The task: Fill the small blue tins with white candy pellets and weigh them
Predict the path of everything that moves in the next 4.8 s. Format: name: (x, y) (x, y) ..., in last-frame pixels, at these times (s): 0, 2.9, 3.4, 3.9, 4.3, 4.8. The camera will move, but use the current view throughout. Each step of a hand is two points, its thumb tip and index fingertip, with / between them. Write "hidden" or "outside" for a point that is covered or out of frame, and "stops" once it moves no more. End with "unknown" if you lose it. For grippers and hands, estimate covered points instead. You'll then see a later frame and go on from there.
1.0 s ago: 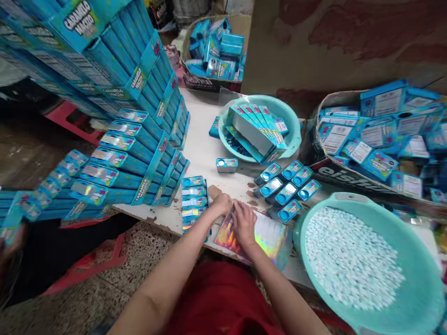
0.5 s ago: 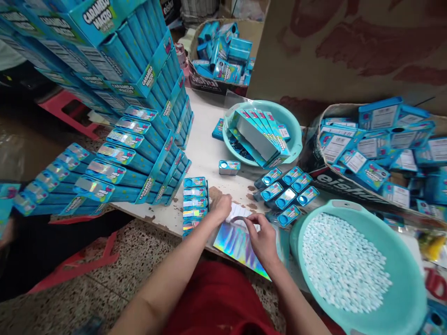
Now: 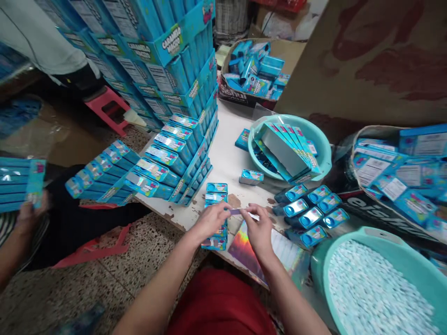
holographic sticker sheet: (267, 254) (267, 254) (268, 253) (273, 262) (277, 259) (277, 259)
display tray filled with blue candy boxes: (216, 216) (177, 188) (179, 183) stops
stack of empty display trays: (286, 149) (286, 149) (286, 149) (290, 146) (340, 132) (320, 126)
blue cardboard display tray: hidden hidden hidden hidden (345, 116) (333, 26)
right hand: (243, 208)/(245, 212) (180, 180)/(194, 176) (252, 253)/(248, 245) (322, 270)/(315, 254) (356, 133)/(349, 132) (336, 121)/(351, 120)

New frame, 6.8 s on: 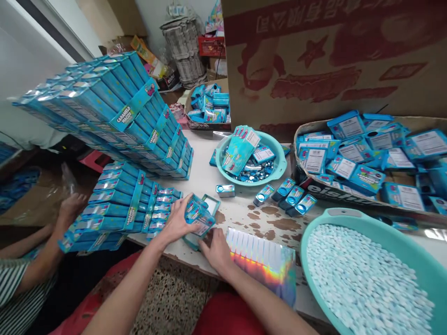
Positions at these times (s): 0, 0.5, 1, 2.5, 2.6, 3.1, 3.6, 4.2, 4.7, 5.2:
holographic sticker sheet: (261, 264) (261, 264) (261, 264) (261, 264) (261, 264) (261, 264) (261, 264) (261, 264) (261, 259) (252, 263)
blue cardboard display tray: (201, 223) (207, 226) (209, 217) stops
bunch of three blue candy boxes: (199, 216) (208, 207) (207, 202) stops
bunch of three blue candy boxes: (294, 197) (294, 197) (294, 197) (268, 206) (266, 204) (263, 205) (208, 231) stops
left hand: (200, 224)/(194, 194) (206, 220)/(211, 195) (253, 206)/(249, 189) (267, 221)/(272, 195) (266, 220)/(271, 195) (261, 221)/(270, 192) (206, 244)/(212, 215) (213, 245)/(217, 218) (231, 232)/(225, 211) (272, 244)/(273, 239)
right hand: (206, 240)/(209, 233) (220, 234)/(217, 229) (274, 216)/(269, 202) (274, 196)/(273, 191) (273, 196)/(272, 192) (278, 210)/(278, 203) (220, 239)/(216, 225) (219, 241)/(217, 223) (284, 287)/(290, 274) (281, 267)/(281, 263)

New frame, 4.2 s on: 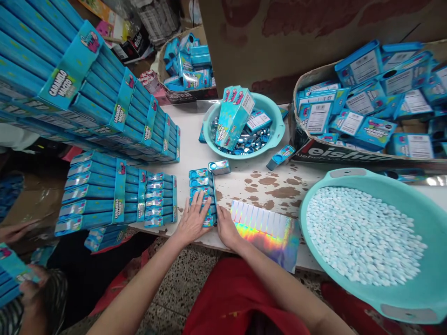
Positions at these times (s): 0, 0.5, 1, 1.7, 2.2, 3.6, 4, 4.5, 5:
holographic sticker sheet: (264, 234) (259, 230) (251, 235) (252, 246) (237, 240) (241, 237) (231, 235) stops
holographic sticker strip: hidden hidden hidden hidden hidden (258, 207) (196, 180) (197, 175) (198, 174)
left hand: (211, 224)/(212, 199) (227, 211)/(218, 191) (270, 215)/(270, 210) (275, 226)/(275, 229) unknown
right hand: (217, 219)/(213, 203) (283, 251)/(288, 240) (279, 235)/(279, 231) (291, 254)/(291, 251) (269, 219)/(263, 203) (258, 208)/(264, 212) (200, 180)/(201, 182) (201, 173)/(201, 168) (238, 188)/(230, 179)

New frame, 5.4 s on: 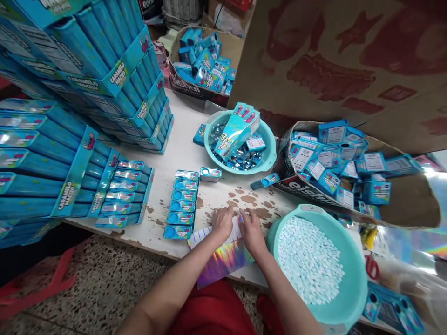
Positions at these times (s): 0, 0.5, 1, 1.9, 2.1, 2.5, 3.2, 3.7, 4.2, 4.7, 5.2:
holographic sticker sheet: (221, 252) (218, 258) (225, 249) (219, 254) (219, 254) (219, 254) (222, 256) (221, 260) (218, 278) (226, 288) (230, 281)
holographic sticker strip: hidden hidden (250, 237) (180, 186) (183, 185) stops
left hand: (229, 215)/(232, 214) (231, 221)/(234, 220) (230, 217)/(235, 217) (169, 182)/(172, 182) (172, 184)/(174, 184) (176, 187)/(176, 181) (218, 235)/(218, 235) (214, 296)/(222, 293) (203, 251)/(205, 252) (257, 305)/(256, 265) (238, 281)/(236, 283)
right hand: (244, 222)/(239, 211) (244, 228)/(237, 215) (255, 235)/(255, 238) (185, 185)/(186, 189) (189, 185)/(191, 185) (188, 183)/(197, 181) (242, 248)/(251, 238) (247, 278)/(251, 259) (262, 274)/(262, 277) (261, 295)/(251, 292) (257, 283)/(253, 279)

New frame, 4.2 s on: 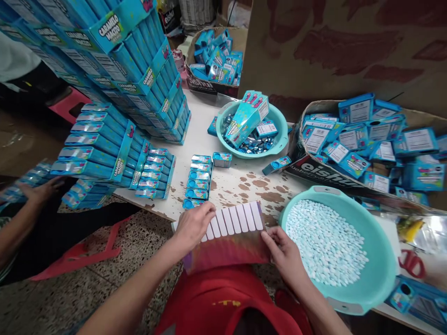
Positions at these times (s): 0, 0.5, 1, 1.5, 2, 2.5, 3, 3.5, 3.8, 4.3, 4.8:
holographic sticker sheet: (225, 236) (232, 245) (236, 242) (238, 242) (215, 249) (200, 253) (199, 245) (209, 223) (209, 223) (210, 226) (206, 219)
blue cardboard display tray: (198, 182) (198, 182) (198, 182) (198, 182) (198, 182) (198, 182) (198, 182) (197, 187) (201, 183) (205, 168) (205, 168)
small blue candy box: (222, 160) (222, 160) (222, 160) (222, 160) (222, 160) (222, 160) (222, 160) (222, 160) (234, 170) (260, 182) (260, 182)
left hand: (212, 212)/(214, 214) (257, 258)/(258, 228) (241, 239)/(240, 242) (216, 234)/(214, 239) (194, 226)/(187, 233) (172, 226)/(174, 229) (171, 245)/(168, 252) (190, 210)/(189, 188) (194, 202)/(193, 185) (204, 211)/(206, 209) (224, 210)/(220, 216)
right hand: (262, 234)/(264, 239) (258, 244)/(252, 247) (256, 239)/(254, 238) (261, 228)/(259, 235) (230, 223)/(232, 227) (218, 232)/(214, 238) (219, 238)/(219, 244) (222, 168)/(231, 158) (230, 169)/(238, 167) (230, 216)/(235, 211) (231, 220)/(224, 212)

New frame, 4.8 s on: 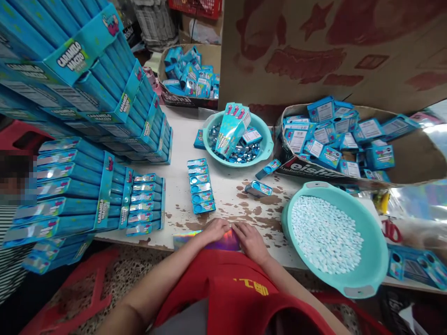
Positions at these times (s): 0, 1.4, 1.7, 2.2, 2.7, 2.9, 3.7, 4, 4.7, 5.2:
holographic sticker sheet: (213, 242) (183, 245) (183, 245) (183, 245) (183, 245) (199, 242) (210, 242) (204, 241) stops
holographic sticker strip: hidden (224, 216) (201, 211) (203, 210) stops
holographic sticker strip: hidden hidden hidden hidden hidden hidden hidden (231, 228) (199, 198) (201, 199)
left hand: (229, 227)/(226, 234) (218, 220)/(216, 229) (189, 213)/(185, 223) (190, 210)/(191, 218) (202, 221)/(197, 211) (216, 234)/(216, 229) (225, 225)/(225, 232) (232, 229)/(236, 225) (192, 201)/(191, 197) (190, 200)/(193, 199)
right hand: (239, 236)/(230, 228) (226, 213)/(229, 216) (203, 208)/(204, 209) (206, 203)/(216, 199) (211, 202)/(216, 198) (237, 213)/(237, 210) (233, 239)/(232, 241) (235, 227)/(237, 231) (202, 195)/(203, 197) (202, 196)/(212, 192)

